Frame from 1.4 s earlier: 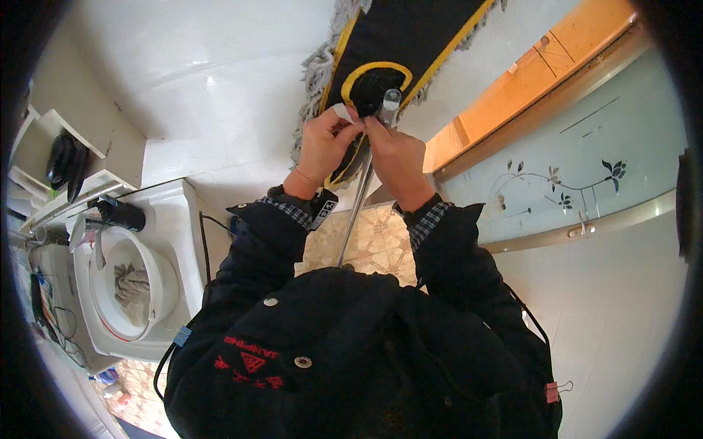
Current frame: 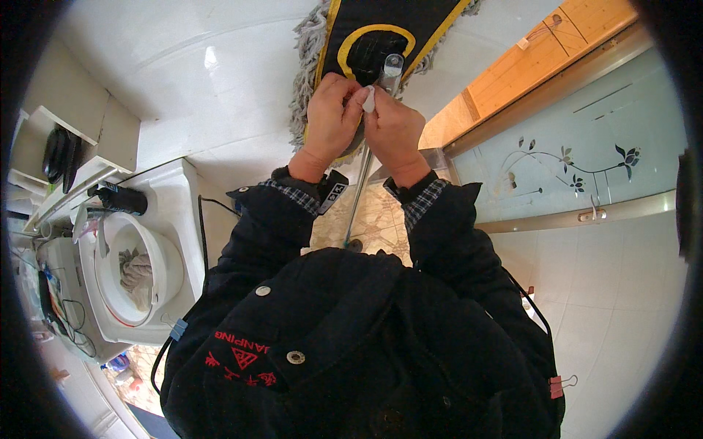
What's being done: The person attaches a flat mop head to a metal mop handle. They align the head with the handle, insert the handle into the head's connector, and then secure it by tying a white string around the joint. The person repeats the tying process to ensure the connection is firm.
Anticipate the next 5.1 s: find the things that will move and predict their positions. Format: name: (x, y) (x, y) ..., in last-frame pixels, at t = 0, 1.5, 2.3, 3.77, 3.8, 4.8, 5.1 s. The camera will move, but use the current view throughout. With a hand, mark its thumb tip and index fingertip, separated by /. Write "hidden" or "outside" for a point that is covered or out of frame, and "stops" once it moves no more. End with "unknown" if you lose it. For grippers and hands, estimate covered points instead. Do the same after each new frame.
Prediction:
black and yellow flat mop with metal handle: (380, 40) (383, 33) (388, 30) stops

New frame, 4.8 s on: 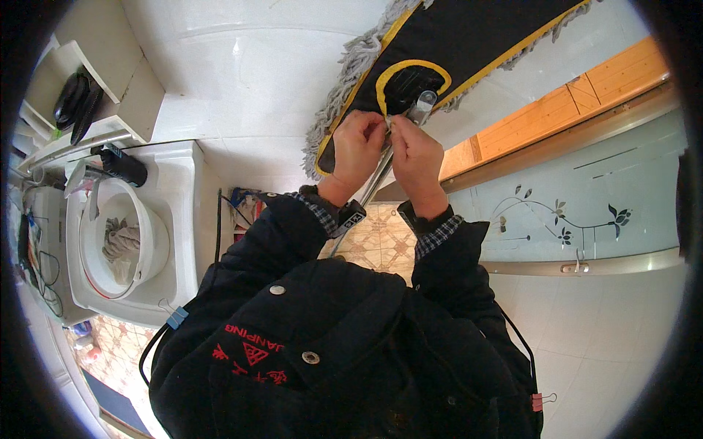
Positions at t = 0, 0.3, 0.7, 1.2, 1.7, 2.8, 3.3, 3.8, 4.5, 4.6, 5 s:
left hand: (382, 126)/(380, 122) (382, 125)/(380, 121) (375, 126)/(373, 123) (386, 130)/(383, 123) (382, 133)/(380, 129) (386, 123)/(390, 112) (379, 130)/(380, 121) (379, 125)/(383, 114) (380, 127)/(381, 120) (379, 129)/(380, 122) (373, 126)/(379, 115)

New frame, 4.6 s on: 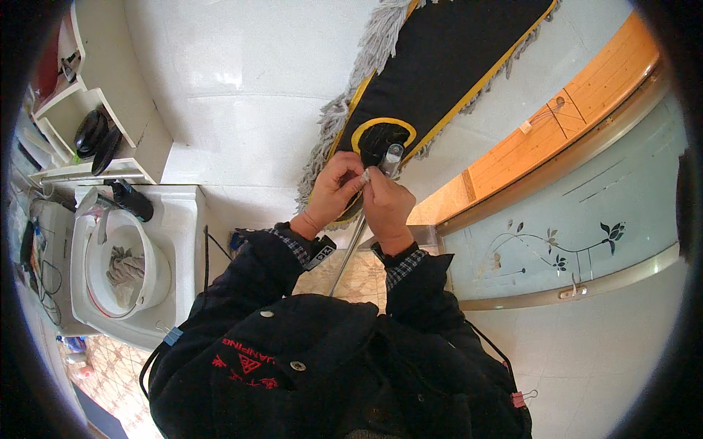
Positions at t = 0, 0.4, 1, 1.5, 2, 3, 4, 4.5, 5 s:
black and yellow flat mop with metal handle: (406, 108) (400, 105) (389, 106) (391, 116) (392, 120) (388, 123) (389, 123) stops
white string: (365, 175) (364, 180) (356, 177) (364, 177) (372, 195) (361, 187) (362, 175) (367, 180) (374, 174)
right hand: (367, 180)/(370, 171) (369, 182)/(370, 169) (367, 188)/(370, 180) (372, 192)/(375, 184) (373, 206)/(373, 192) (382, 198)/(383, 187) (375, 189)/(374, 182) stops

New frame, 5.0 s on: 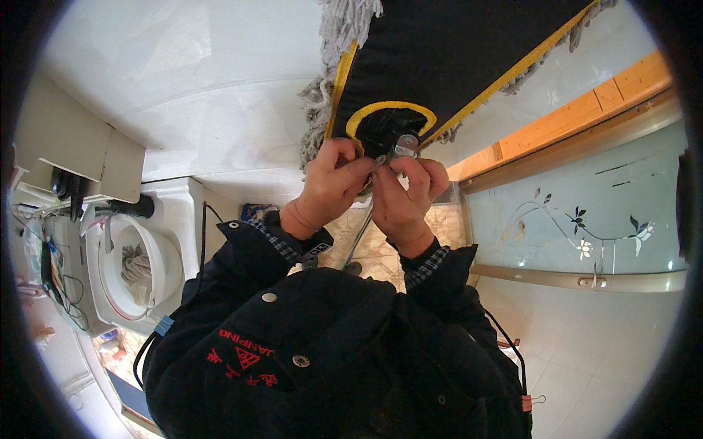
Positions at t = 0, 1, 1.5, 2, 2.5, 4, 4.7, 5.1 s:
black and yellow flat mop with metal handle: (404, 90) (405, 88) (405, 89) (408, 86) (415, 87) (424, 88) stops
white string: (380, 160) (366, 166) (371, 164) (371, 163) (368, 162) (378, 163) (374, 166) (372, 164)
left hand: (363, 172)/(370, 163) (361, 170)/(361, 158) (359, 173)/(360, 164) (359, 173)/(359, 172) (354, 170)/(354, 168) (375, 181)/(383, 163) (375, 172)/(381, 167) (376, 174)/(380, 166)

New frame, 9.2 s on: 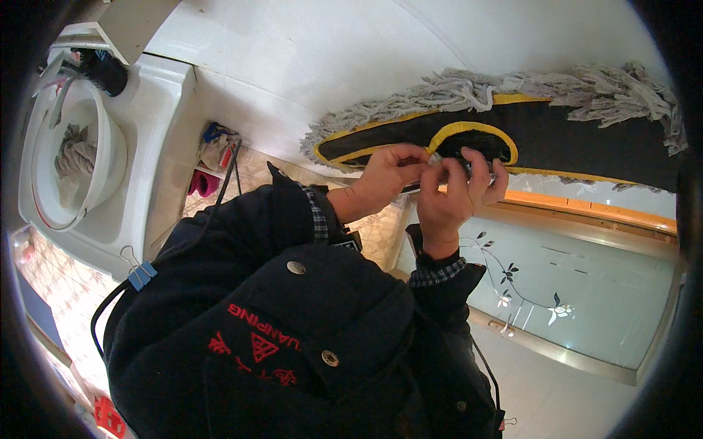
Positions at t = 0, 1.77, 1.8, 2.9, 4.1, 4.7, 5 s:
black and yellow flat mop with metal handle: (503, 132) (502, 128) (500, 127) (487, 111) (476, 107) (509, 158) (509, 150)
left hand: (425, 169)/(431, 164) (402, 168)/(403, 162) (402, 168)/(403, 163) (418, 157)/(418, 151) (410, 173)/(420, 163) (441, 227)/(454, 211) (446, 248)/(458, 232)
right hand: (443, 166)/(446, 163) (458, 186)/(467, 180) (455, 186)/(461, 180) (447, 162)/(437, 152) (398, 180)/(398, 168) (426, 200)/(428, 195) (426, 209)/(430, 204)

